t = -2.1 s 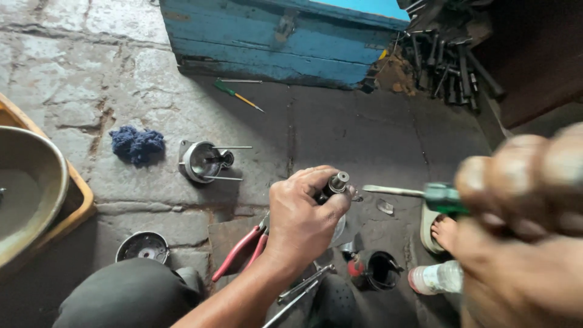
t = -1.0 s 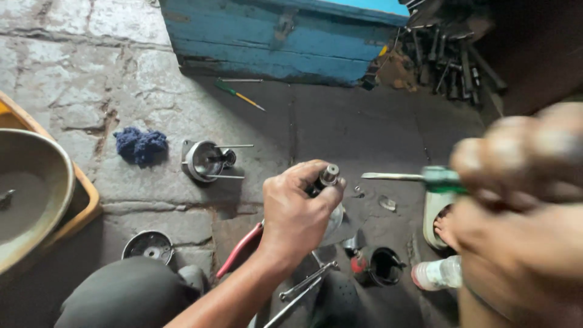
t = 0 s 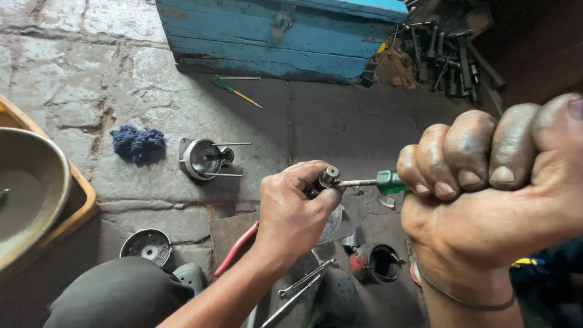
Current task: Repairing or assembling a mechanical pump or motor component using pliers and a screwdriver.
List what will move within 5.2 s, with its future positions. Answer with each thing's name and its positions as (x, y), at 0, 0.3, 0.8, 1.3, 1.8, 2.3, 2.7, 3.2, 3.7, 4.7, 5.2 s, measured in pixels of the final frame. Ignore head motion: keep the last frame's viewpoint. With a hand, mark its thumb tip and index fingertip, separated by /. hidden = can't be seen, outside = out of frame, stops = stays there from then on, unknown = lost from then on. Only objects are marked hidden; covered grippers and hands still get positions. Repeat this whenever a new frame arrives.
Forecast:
green-handled flat screwdriver: (390, 182) (372, 185) (437, 184) (409, 222) (393, 243) (377, 257) (371, 256) (371, 261) (366, 259) (376, 247) (380, 248)
motor assembly with shaft and round flange: (326, 191) (322, 187) (312, 186) (332, 196) (340, 204) (340, 207) (328, 225) (325, 209) (328, 207) (318, 215) (322, 223)
left hand: (332, 192)/(336, 178) (328, 184)/(331, 172) (324, 173)/(320, 169) (340, 204)/(332, 181) (349, 219)/(328, 201) (348, 219)/(338, 199) (353, 195)/(341, 190) (340, 168)/(338, 185) (318, 179)/(341, 184) (336, 178)/(328, 190) (346, 186)/(333, 199)
right hand: (565, 118)/(500, 183) (561, 151)/(481, 188) (507, 134)/(460, 174) (356, 206)/(351, 190) (364, 200)/(351, 204) (353, 186)/(349, 206) (350, 178)/(340, 199) (356, 192)/(347, 202) (349, 193)/(345, 200) (342, 188)/(337, 197) (343, 198)/(338, 208)

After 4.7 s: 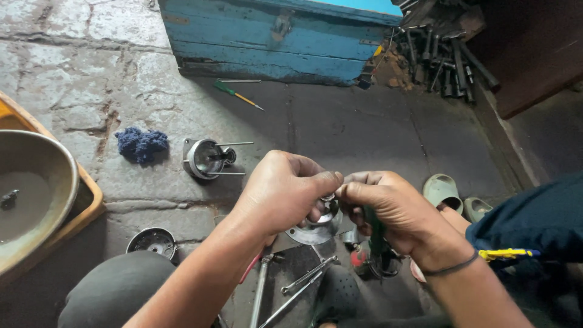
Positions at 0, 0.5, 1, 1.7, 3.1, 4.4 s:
green-handled flat screwdriver: (376, 241) (379, 242) (379, 250) (357, 254) hidden hidden
red-handled pliers: (252, 264) (252, 264) (252, 264) hidden hidden (372, 231)
left hand: (338, 176)/(330, 188) (347, 183)/(335, 197) (345, 177)/(339, 193) (349, 177)/(340, 191) (349, 163)/(339, 179) (366, 162)/(338, 168)
right hand: (343, 186)/(338, 195) (345, 196)/(340, 206) (347, 195)/(345, 205) (347, 189)/(338, 198) unknown

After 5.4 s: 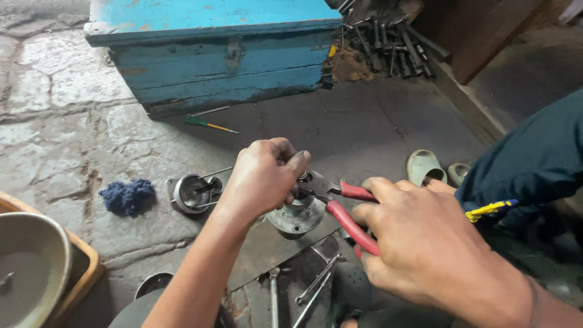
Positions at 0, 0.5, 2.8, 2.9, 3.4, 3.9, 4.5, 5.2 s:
green-handled flat screwdriver: hidden (521, 273) hidden (396, 177) (327, 182) (327, 168) hidden hidden
red-handled pliers: (337, 198) (343, 201) (347, 241) (349, 241) (351, 241) (343, 241) (342, 239) (333, 239)
motor assembly with shaft and round flange: (299, 203) (302, 204) (297, 211) (305, 212) (308, 215) (301, 212) (303, 212) (293, 208)
left hand: (307, 155)/(297, 172) (290, 148)/(298, 168) (350, 222)/(370, 244) (360, 226)/(381, 247) (365, 230)/(387, 245) (362, 228)/(381, 254) (361, 230)/(379, 252) (351, 230)/(364, 246)
right hand: (366, 257)/(365, 227) (377, 264)/(366, 236) unknown

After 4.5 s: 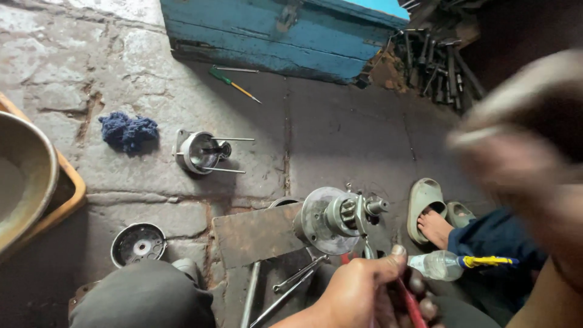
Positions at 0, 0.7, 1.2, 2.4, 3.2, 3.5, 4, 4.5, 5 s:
green-handled flat screwdriver: hidden hidden (395, 243) outside hidden hidden hidden (433, 299) (428, 304)
red-handled pliers: (375, 257) (371, 255) (362, 242) (368, 249) (385, 224) (372, 252) (404, 228) (392, 230) (378, 238)
motor assembly with shaft and round flange: (340, 216) (335, 209) (340, 202) (353, 229) (365, 207) (352, 203) (344, 199) (354, 207) (350, 205)
left hand: (399, 254)/(415, 283) (393, 252)/(403, 273) (372, 268)/(391, 271) (368, 211)/(361, 191) (380, 198)/(370, 182) (366, 178)/(347, 168) (344, 177)/(346, 169) (371, 168)/(357, 187) (364, 162)/(347, 181)
right hand: (417, 172)/(408, 168) (374, 225)/(372, 219) (354, 233)/(363, 220) (350, 293)/(392, 240) (397, 276)/(396, 236) (403, 290)/(390, 273) (447, 275)/(411, 251) (428, 266)/(408, 273) (421, 275)/(394, 267)

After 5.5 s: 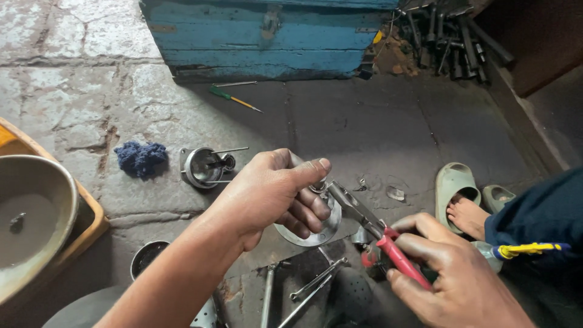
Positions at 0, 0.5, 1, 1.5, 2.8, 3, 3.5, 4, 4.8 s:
green-handled flat screwdriver: (432, 303) (429, 296) (426, 290) (427, 284) (437, 283) (437, 282) (440, 275) (427, 267) (404, 251)
red-handled pliers: (381, 235) (375, 248) (374, 251) (373, 248) (382, 247) (382, 246) (385, 242) (392, 165) (363, 155)
motor assembly with shaft and round flange: (317, 208) (313, 210) (312, 211) (311, 201) (315, 205) (315, 206) (317, 201) (337, 202) (335, 202)
left hand: (324, 161)/(312, 182) (328, 162)/(317, 184) (322, 161)/(314, 181) (309, 176)/(318, 182) (309, 176)/(320, 185) (309, 178)/(319, 184) (312, 178)/(322, 178) (333, 186)/(345, 184) (340, 186)/(351, 190)
right hand: (392, 282)/(377, 260) (408, 289)/(397, 259) (391, 284)/(379, 268) (388, 285)/(371, 275) (396, 286)/(375, 269) (396, 285)/(375, 268) (400, 278)/(378, 262) (381, 202)/(377, 190) (358, 187)/(352, 181)

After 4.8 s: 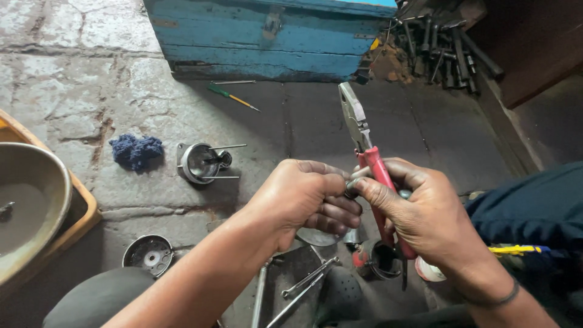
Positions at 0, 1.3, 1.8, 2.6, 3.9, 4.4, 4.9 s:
green-handled flat screwdriver: (403, 246) (411, 264) (436, 307) (437, 309) hidden hidden (391, 309)
red-handled pliers: (367, 155) (374, 169) (366, 225) (370, 235) (360, 205) (361, 248) (338, 237)
motor assembly with shaft and round flange: (339, 199) (323, 201) (306, 198) (311, 194) (303, 200) stops
left hand: (344, 183)/(354, 188) (331, 176)/(334, 181) (305, 164)/(309, 167) (304, 163)/(312, 172) (313, 160)/(309, 169) (320, 158)/(314, 172) (327, 161)/(321, 174)
right hand: (362, 185)/(355, 179) (377, 192)/(367, 197) (384, 245)/(371, 250) (390, 251)/(394, 275) (365, 238)/(360, 236) (446, 288)/(358, 277) (409, 278)/(390, 288)

